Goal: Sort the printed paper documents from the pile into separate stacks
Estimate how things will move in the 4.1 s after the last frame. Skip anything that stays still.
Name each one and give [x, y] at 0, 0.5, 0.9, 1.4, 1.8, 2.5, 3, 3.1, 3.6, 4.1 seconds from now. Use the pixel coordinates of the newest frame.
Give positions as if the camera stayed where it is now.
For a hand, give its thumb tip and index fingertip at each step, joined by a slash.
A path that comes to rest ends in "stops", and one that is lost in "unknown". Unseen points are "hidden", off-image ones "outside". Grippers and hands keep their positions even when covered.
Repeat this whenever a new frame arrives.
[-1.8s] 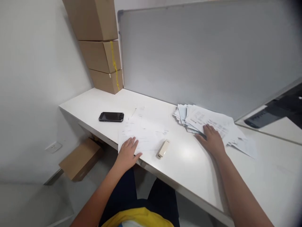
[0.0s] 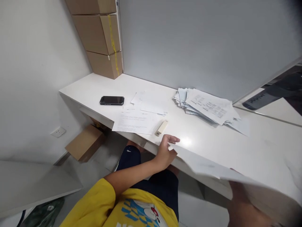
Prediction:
white sheets with ruled form: [222, 172] [217, 164] [179, 168] [167, 153] [166, 144] [166, 140] [172, 138] [172, 138] [172, 142] [174, 143]
left hand: [179, 148]/[174, 142] [175, 147]/[180, 141] [151, 161]/[153, 158] [135, 158]/[135, 151] [136, 154]/[137, 151] [134, 152]/[137, 151] [131, 149]/[134, 149] [131, 149]/[134, 149] [135, 150]/[138, 150] [135, 151]/[139, 150]

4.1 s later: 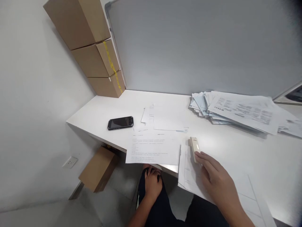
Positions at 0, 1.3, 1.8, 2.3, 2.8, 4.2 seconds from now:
white sheets with ruled form: [229, 186] hidden [258, 110] [280, 113] stops
white sheets with printed paragraphs: [152, 148] [152, 148] [152, 148] [155, 160] [200, 163] [224, 180]
left hand: [159, 177]/[163, 175] [159, 177]/[163, 176] [132, 164]/[137, 161] [135, 169]/[136, 168] [160, 169]/[152, 156] [184, 177]/[174, 161]

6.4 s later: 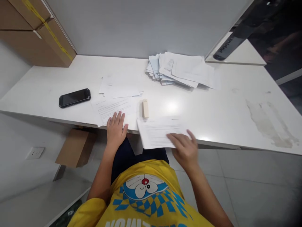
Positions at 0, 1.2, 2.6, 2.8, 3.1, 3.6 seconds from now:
white sheets with printed paragraphs: [163, 132] [182, 70] stops
mostly blank white sheets: [126, 85] [126, 85] [120, 124] [121, 119] [121, 115] [123, 132]

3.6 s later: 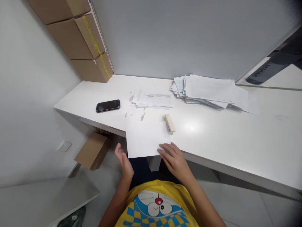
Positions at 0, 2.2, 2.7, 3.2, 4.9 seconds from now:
mostly blank white sheets: [147, 139] hidden hidden [176, 150] hidden

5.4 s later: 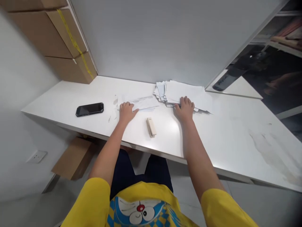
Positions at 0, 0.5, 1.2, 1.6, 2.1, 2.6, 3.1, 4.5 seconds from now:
printed sheet with oval stamp: [142, 102] [141, 102] [142, 103] [143, 101] [143, 98] [143, 102] [144, 108] [150, 109]
left hand: [137, 108]/[133, 105] [132, 106]/[128, 100] [130, 106]/[127, 103] [131, 106]/[128, 103] [136, 108]/[133, 102] [128, 106]/[131, 98] [127, 107]/[128, 96] [136, 117]/[145, 116]
right hand: [177, 104]/[180, 96] [155, 111]/[153, 105] [155, 111]/[154, 105] [158, 104]/[157, 99] [153, 108]/[153, 100] [158, 103]/[157, 101] [156, 104]/[156, 101] [159, 105]/[160, 95]

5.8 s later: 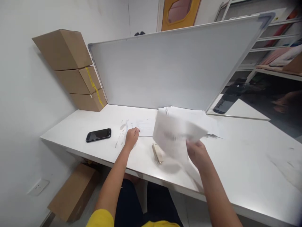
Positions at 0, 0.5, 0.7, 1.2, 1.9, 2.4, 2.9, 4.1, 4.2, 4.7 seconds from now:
printed sheet with oval stamp: [177, 136] [169, 186] [169, 174] [164, 173] [165, 174] [179, 182] hidden [189, 120] [189, 120] hidden
white printed sheet: [143, 127] [143, 127] [143, 127] [143, 127] [143, 127] [143, 127] [143, 127] [154, 121] [161, 118] [190, 119]
white sheet with dark printed patch: hidden hidden hidden hidden hidden hidden hidden [147, 131] [147, 131] [140, 127]
left hand: [137, 130]/[140, 133] [139, 130]/[142, 134] [140, 130]/[143, 133] [140, 130]/[142, 134] [137, 131]/[137, 127] [144, 138]/[143, 130] [145, 139]/[142, 128] [133, 126]/[132, 122] [130, 124]/[135, 123] [132, 125]/[130, 121]
right hand: [183, 147]/[180, 143] [182, 173]/[179, 169] [185, 167]/[182, 160] [157, 172]/[157, 156] [155, 175]/[158, 159] [189, 199]/[175, 181] unknown

